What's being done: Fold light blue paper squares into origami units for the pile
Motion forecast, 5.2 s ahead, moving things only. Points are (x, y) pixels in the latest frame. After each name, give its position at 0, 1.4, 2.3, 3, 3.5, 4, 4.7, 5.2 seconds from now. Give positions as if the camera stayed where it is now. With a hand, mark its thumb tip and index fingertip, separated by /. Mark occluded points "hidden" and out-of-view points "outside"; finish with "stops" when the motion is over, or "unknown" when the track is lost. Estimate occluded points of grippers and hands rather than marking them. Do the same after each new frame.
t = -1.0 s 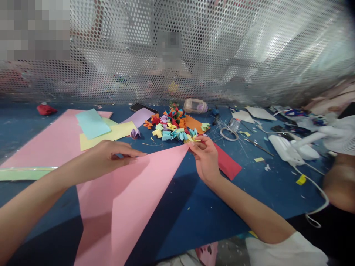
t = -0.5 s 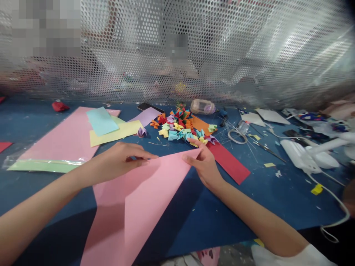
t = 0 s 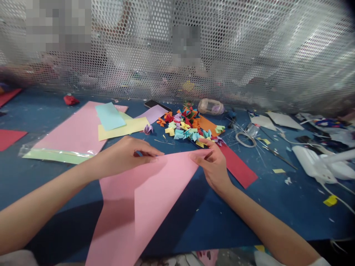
large folded pink paper sheet: (143, 197) (161, 185) (176, 168) (169, 160) (164, 137) (164, 140) (165, 176) (172, 183)
left hand: (155, 158)/(163, 155) (161, 148)/(166, 144) (162, 147)/(163, 144) (154, 139)/(152, 139) (144, 126)/(142, 124) (144, 129)/(143, 126) (155, 149)/(155, 148) (164, 155)/(164, 154)
right hand: (191, 157)/(200, 139) (177, 167)/(180, 152) (186, 159)/(193, 145) (186, 156)/(190, 143) (190, 153)/(191, 142) (188, 159)/(186, 148) (191, 154)/(188, 149) (194, 156)/(196, 149)

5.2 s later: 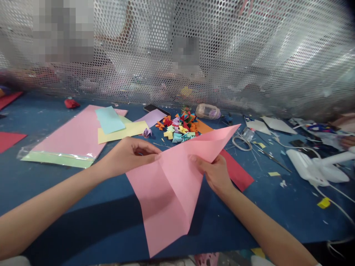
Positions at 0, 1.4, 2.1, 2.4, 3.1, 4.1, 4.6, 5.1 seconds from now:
large folded pink paper sheet: (170, 185) (171, 190) (172, 195) (169, 193) (163, 183) (169, 163) (168, 153) (168, 147)
left hand: (162, 157)/(163, 156) (161, 162)/(163, 162) (164, 165)/(164, 166) (161, 163)/(162, 165) (157, 156)/(157, 155) (156, 145)/(153, 144) (151, 139)/(149, 137) (149, 137)/(147, 134)
right hand: (191, 158)/(193, 152) (210, 142)/(211, 144) (220, 138)/(219, 143) (216, 137)/(215, 140) (198, 149)/(195, 147) (187, 161)/(183, 160) (185, 164)/(184, 165) (189, 156)/(190, 157)

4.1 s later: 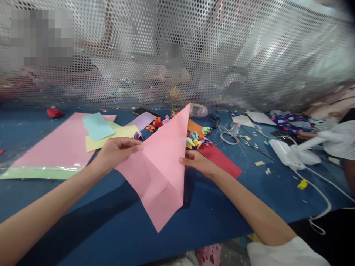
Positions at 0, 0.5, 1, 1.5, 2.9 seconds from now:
large folded pink paper sheet: (160, 164) (158, 154) (158, 149) (156, 143) (169, 193)
left hand: (145, 147)/(143, 146) (140, 142)/(138, 140) (138, 140)/(136, 137) (136, 138)/(134, 135) (152, 168)/(152, 167)
right hand: (177, 160)/(174, 159) (176, 163)/(175, 164) (179, 154)/(180, 155) (181, 150)/(182, 151) (193, 142)/(195, 152)

